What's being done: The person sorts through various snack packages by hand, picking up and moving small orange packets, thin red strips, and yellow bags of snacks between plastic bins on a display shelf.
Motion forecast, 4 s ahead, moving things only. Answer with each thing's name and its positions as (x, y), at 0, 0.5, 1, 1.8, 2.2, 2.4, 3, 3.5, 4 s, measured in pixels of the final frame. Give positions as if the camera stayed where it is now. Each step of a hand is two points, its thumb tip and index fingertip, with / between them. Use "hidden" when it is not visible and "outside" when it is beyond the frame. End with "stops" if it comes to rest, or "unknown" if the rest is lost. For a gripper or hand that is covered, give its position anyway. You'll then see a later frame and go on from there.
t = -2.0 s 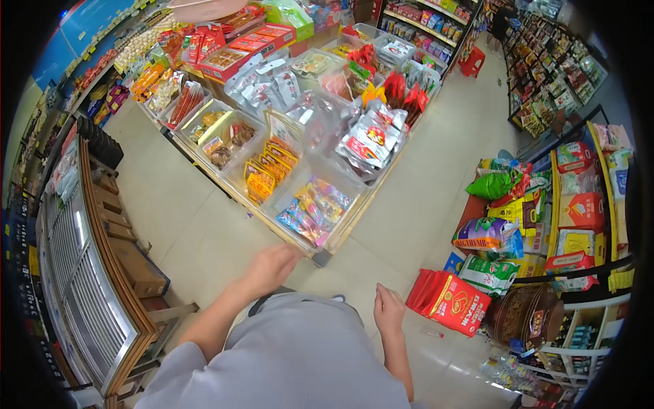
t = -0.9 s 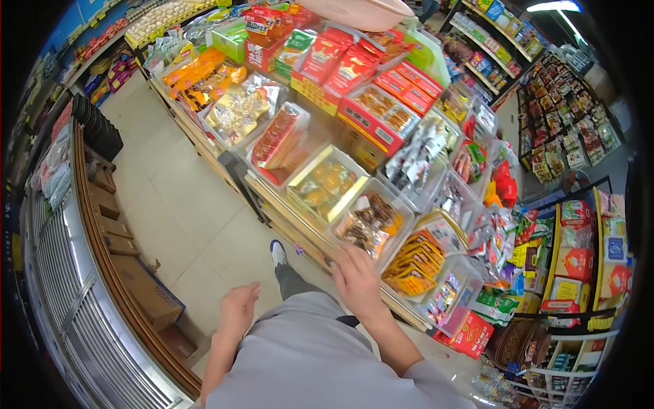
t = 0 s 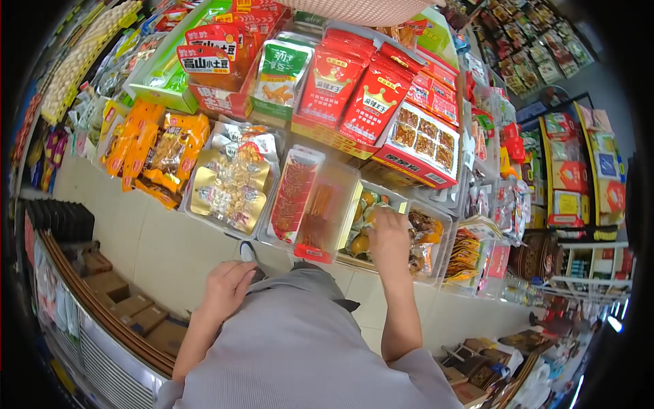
left hand: (252, 274)/(253, 266) (218, 263)/(221, 255) (235, 256)/(237, 247) (240, 255)/(241, 245) (231, 253)/(233, 243) (228, 251)/(231, 243) (227, 252)/(229, 243) (258, 252)/(262, 243) (257, 252)/(261, 243)
right hand: (373, 230)/(378, 206) (371, 217)/(383, 200) (314, 255)/(318, 238) (338, 209)/(334, 195) (320, 236)/(317, 233) (314, 240)/(316, 243) (315, 249)/(316, 250) (346, 209)/(348, 204) (312, 254)/(311, 252)

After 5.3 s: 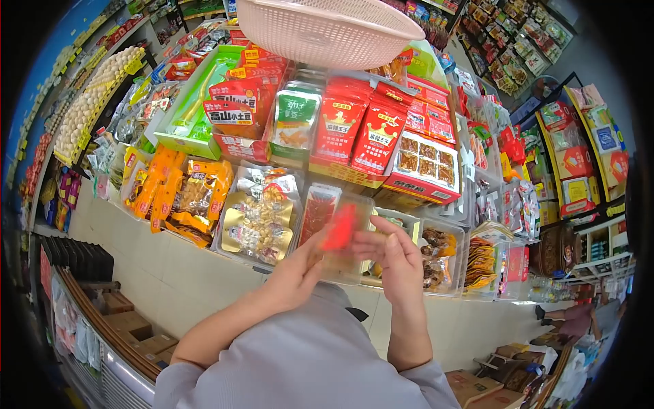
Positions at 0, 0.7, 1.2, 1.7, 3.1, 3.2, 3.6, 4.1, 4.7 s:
clear red-ended packet of spicy strips: (330, 237) (280, 234) (277, 236) (288, 246) (290, 237) (291, 240) (283, 246) (286, 246) (300, 254)
clear red-ended packet of spicy strips: hidden (365, 227) (347, 240) (389, 232) (291, 239) (292, 242) (285, 248) (289, 248) (298, 257)
left hand: (327, 267)/(328, 230) (286, 243)/(300, 224) (278, 239)/(293, 231) (260, 262)/(263, 221) (293, 252)/(289, 222) (294, 249)/(289, 223) (286, 245)/(282, 225) (287, 245)/(284, 230) (296, 261)/(299, 243)
right hand: (375, 241)/(370, 218) (377, 234)/(373, 225) (364, 241)/(361, 232) (398, 237)/(394, 226) (305, 260)/(317, 237) (298, 265)/(313, 237) (297, 276)/(303, 247) (309, 277)/(312, 261) (303, 278)/(326, 237)

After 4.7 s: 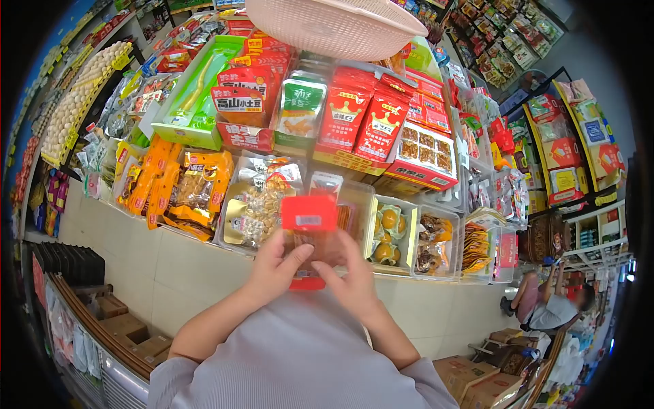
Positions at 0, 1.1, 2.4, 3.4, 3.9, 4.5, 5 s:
clear red-ended packet of spicy strips: (309, 241) (354, 249) (344, 221) (349, 207) stops
clear red-ended packet of spicy strips: (311, 243) (356, 251) (345, 223) (349, 219) hidden hidden hidden
left hand: (307, 248)/(309, 230) (307, 270)/(305, 247) (338, 263)/(341, 260) (296, 274)/(304, 263) (310, 275)/(314, 263) (299, 266)/(304, 257) (241, 248)/(247, 244)
right hand: (314, 265)/(335, 223) (367, 243)/(369, 234) (355, 201)/(356, 203) (314, 276)/(317, 251) (324, 252)/(332, 225) (341, 232)/(348, 209) (322, 234)/(336, 217)

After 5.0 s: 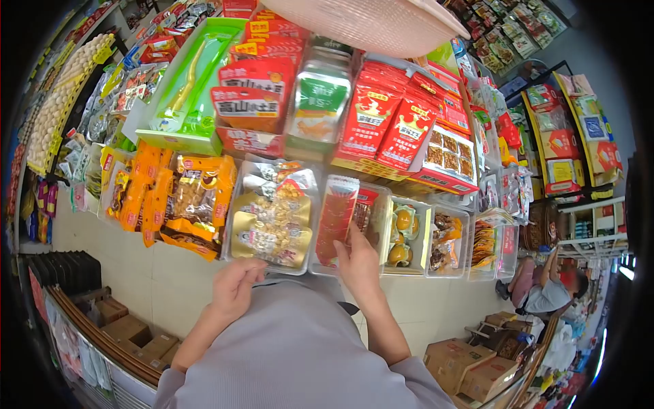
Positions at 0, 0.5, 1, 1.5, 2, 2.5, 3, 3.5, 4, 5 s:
stack of red-and-white snack packets: (335, 220) (335, 220) (335, 220) (335, 220) (336, 221) (336, 220) (336, 224) (339, 225) (335, 222) (357, 225)
left hand: (255, 269)/(262, 265) (199, 277)/(205, 273) (225, 274)/(231, 266) (276, 274)/(283, 266) (273, 277)/(278, 267) (267, 274)/(273, 266) (258, 275)/(264, 266) (257, 278)/(263, 270) (251, 280)/(255, 273) (272, 278)/(271, 255)
right hand: (338, 243)/(352, 223) (329, 234)/(350, 221) (330, 234)/(347, 218) (341, 241)/(357, 215) (343, 220)/(348, 202) (337, 220)/(348, 204) (335, 243)/(347, 217) (338, 238)/(346, 214) (331, 221)/(348, 195) (343, 238)/(370, 203)

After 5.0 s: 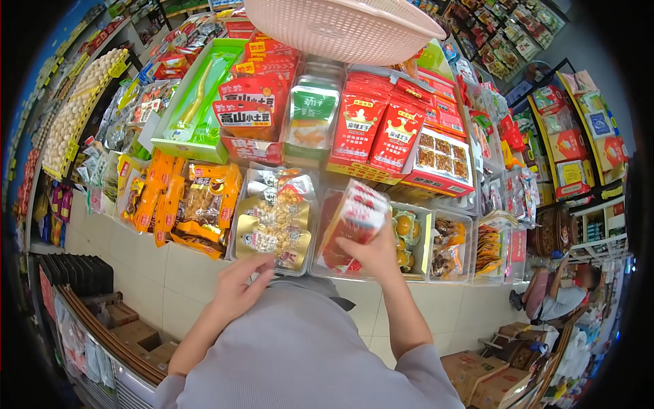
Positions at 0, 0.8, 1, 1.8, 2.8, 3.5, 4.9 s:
stack of red-and-white snack packets: (352, 226) (208, 249) (195, 251) (195, 247) (205, 250) (203, 251) (359, 226)
left hand: (269, 274)/(269, 252) (219, 276)/(217, 239) (200, 275)/(200, 242) (198, 274)/(205, 238) (212, 276)/(214, 239) (213, 275)/(213, 239) (371, 240)/(354, 207)
right hand: (338, 239)/(364, 206) (280, 266)/(291, 239) (330, 251)/(341, 238) (317, 247)/(340, 243) (326, 246)/(345, 232) (348, 229)/(359, 231) (362, 253)/(366, 217)

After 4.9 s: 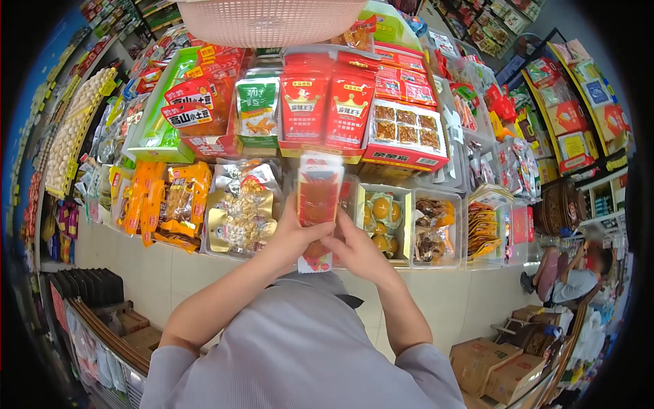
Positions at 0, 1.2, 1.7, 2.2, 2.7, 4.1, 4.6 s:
stack of red-and-white snack packets: (318, 210) (305, 212) (302, 213) (298, 211) (299, 212) stops
left hand: (331, 223)/(315, 190) (302, 265)/(306, 234) (254, 279)/(267, 257) (236, 276)/(250, 257) (253, 280)/(264, 261) (289, 271)/(298, 262) (296, 269)/(307, 260)
right hand: (324, 237)/(327, 201) (309, 231)/(319, 201) (311, 230)/(323, 204) (305, 236)/(319, 214) (306, 243)/(313, 225) (341, 256)/(340, 249) (353, 251)/(355, 246)

